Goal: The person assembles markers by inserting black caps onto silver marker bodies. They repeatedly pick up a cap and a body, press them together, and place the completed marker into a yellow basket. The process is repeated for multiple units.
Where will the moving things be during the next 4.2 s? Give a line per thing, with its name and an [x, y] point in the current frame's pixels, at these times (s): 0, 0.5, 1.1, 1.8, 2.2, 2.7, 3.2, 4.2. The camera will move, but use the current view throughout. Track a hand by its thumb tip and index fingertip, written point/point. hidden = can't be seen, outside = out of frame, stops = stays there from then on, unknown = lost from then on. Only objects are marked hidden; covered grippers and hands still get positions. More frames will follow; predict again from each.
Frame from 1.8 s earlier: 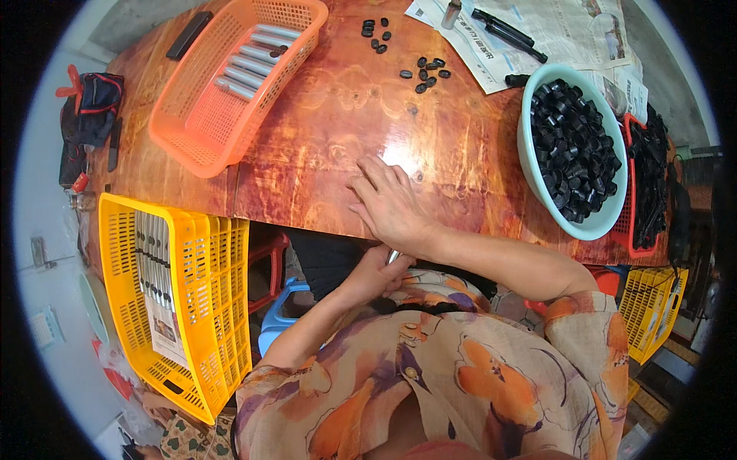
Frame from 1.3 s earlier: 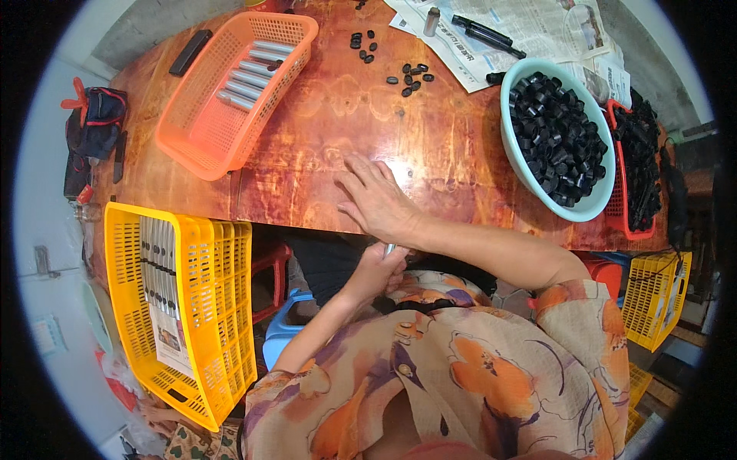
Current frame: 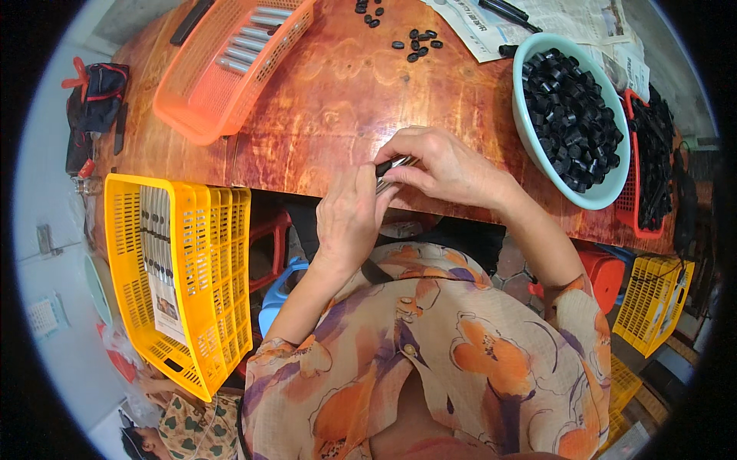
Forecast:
silver metal tube body: [386, 178] [390, 169] [405, 160] [408, 166] [405, 166] [401, 165] stops
small black oval cap: [383, 168] [410, 145] hidden hidden hidden hidden hidden hidden
left hand: [392, 189]/[375, 175] [379, 147]/[403, 146] [384, 144]/[416, 137] [392, 143]/[418, 133] [387, 143]/[415, 139] [387, 143]/[416, 134] [388, 145]/[410, 138] [397, 157]/[408, 157]
right hand: [396, 176]/[385, 159] [408, 155]/[416, 139] [410, 169]/[419, 155] [422, 171]/[427, 154] [415, 181]/[423, 170] [410, 199]/[406, 186] [423, 185]/[426, 169] [419, 162]/[413, 129]

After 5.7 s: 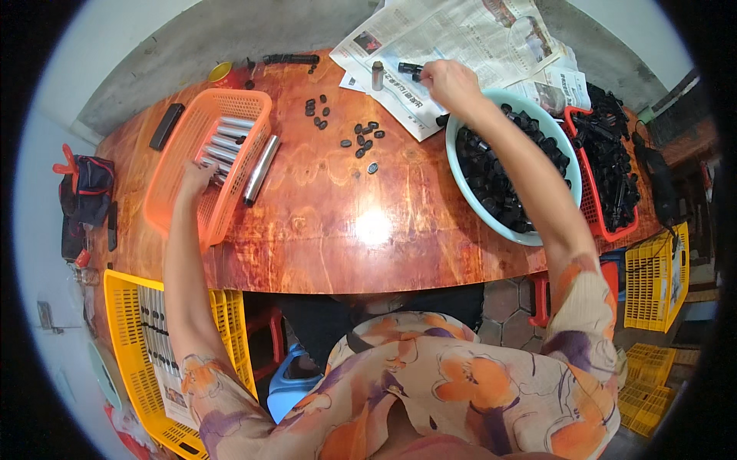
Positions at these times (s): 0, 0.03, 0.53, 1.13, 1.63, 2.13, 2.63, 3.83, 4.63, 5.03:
silver metal tube body: [208, 172] [208, 174] [187, 183] [380, 259] [374, 257] [342, 236] [357, 224] [372, 243] [334, 231] [352, 238]
long black plastic insert: [428, 79] [427, 80] [433, 77] [410, 198] [413, 208] [421, 281] [410, 270] [419, 271] [393, 254] [395, 258]
left hand: [213, 167]/[203, 165] [215, 167]/[205, 165] [181, 164]/[180, 165] [399, 223]/[413, 227] [392, 247]/[386, 233] [300, 198]/[331, 196] [305, 191]/[335, 190] [351, 208]/[352, 228] [320, 194]/[326, 211] [341, 206]/[346, 220]
right hand: [426, 91]/[426, 87] [436, 78]/[434, 76] [445, 78]/[441, 73] [431, 200]/[415, 186] [408, 196]/[390, 183] [422, 262]/[395, 269] [409, 265]/[392, 274] [405, 264]/[408, 230] [474, 241]/[450, 193] [401, 249]/[404, 222]

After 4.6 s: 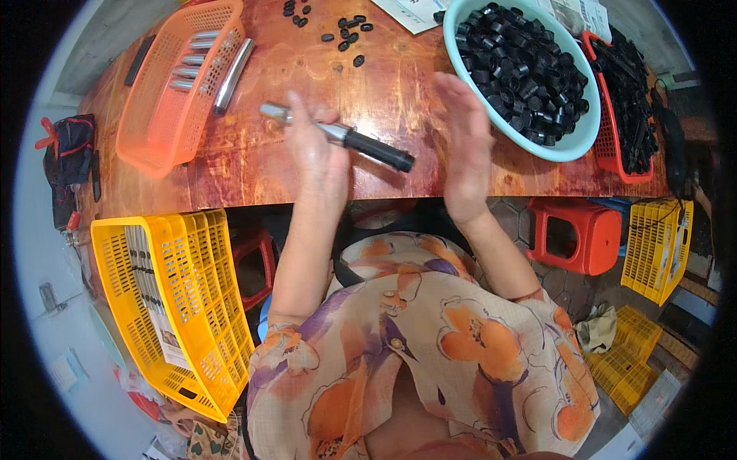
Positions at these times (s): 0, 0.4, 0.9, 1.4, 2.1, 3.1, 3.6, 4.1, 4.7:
silver metal tube body: [306, 124] [327, 130] [340, 130] [329, 143] [336, 142] [309, 141] [302, 137] [283, 146] [322, 148]
long black plastic insert: [378, 151] [379, 151] [406, 135] [394, 142] [392, 149] [362, 150] [353, 157] hidden hidden
small black oval cap: [358, 60] [358, 60] [358, 60] [358, 60] [358, 60] [358, 60] [358, 60] [358, 60] [330, 121]
left hand: [294, 89]/[302, 108] [316, 98]/[324, 115] [318, 101]/[330, 99] [293, 111]/[316, 123] [302, 111]/[326, 123] [279, 112]/[304, 128] [276, 110]/[303, 121] [261, 130]/[286, 122] [304, 139]/[320, 124]
right hand: [482, 134]/[450, 78] [389, 145]/[393, 113] [411, 115]/[394, 114] [399, 115]/[391, 107] [382, 96]/[348, 100] [373, 149]/[364, 134] [358, 162]/[353, 142] [371, 88]/[378, 67] [334, 110]/[329, 114]

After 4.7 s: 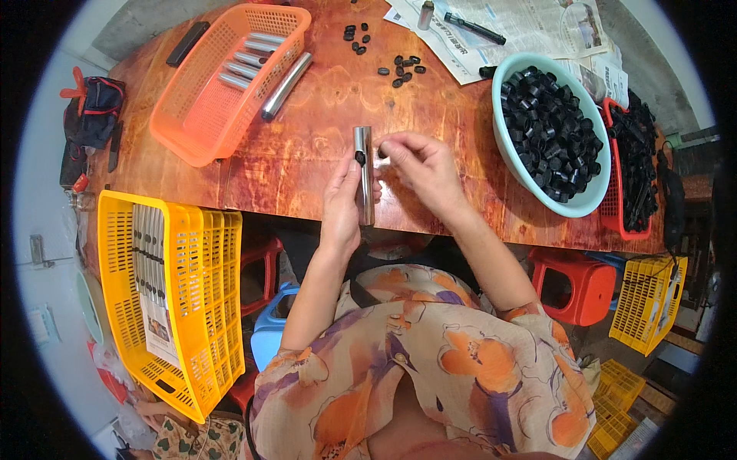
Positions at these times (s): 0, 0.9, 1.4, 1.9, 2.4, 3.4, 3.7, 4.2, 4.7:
silver metal tube body: [364, 175] [397, 218] [390, 234] [383, 233] [395, 239] [379, 247] [378, 253] [386, 262] [377, 249]
left hand: [350, 163]/[365, 152] [384, 193]/[407, 203] [404, 239]/[392, 223] [395, 242]/[390, 224] [407, 247]/[398, 228] [395, 241]/[394, 252] [404, 248]/[404, 256] [402, 259]/[404, 257] [396, 232]/[398, 241]
right hand: [387, 143]/[380, 145] [393, 175]/[396, 181] [389, 190]/[405, 206] [380, 194]/[397, 209] [390, 203]/[407, 219] [347, 206]/[343, 180] [351, 208]/[340, 177] [355, 217]/[345, 183] [338, 192]/[334, 167]

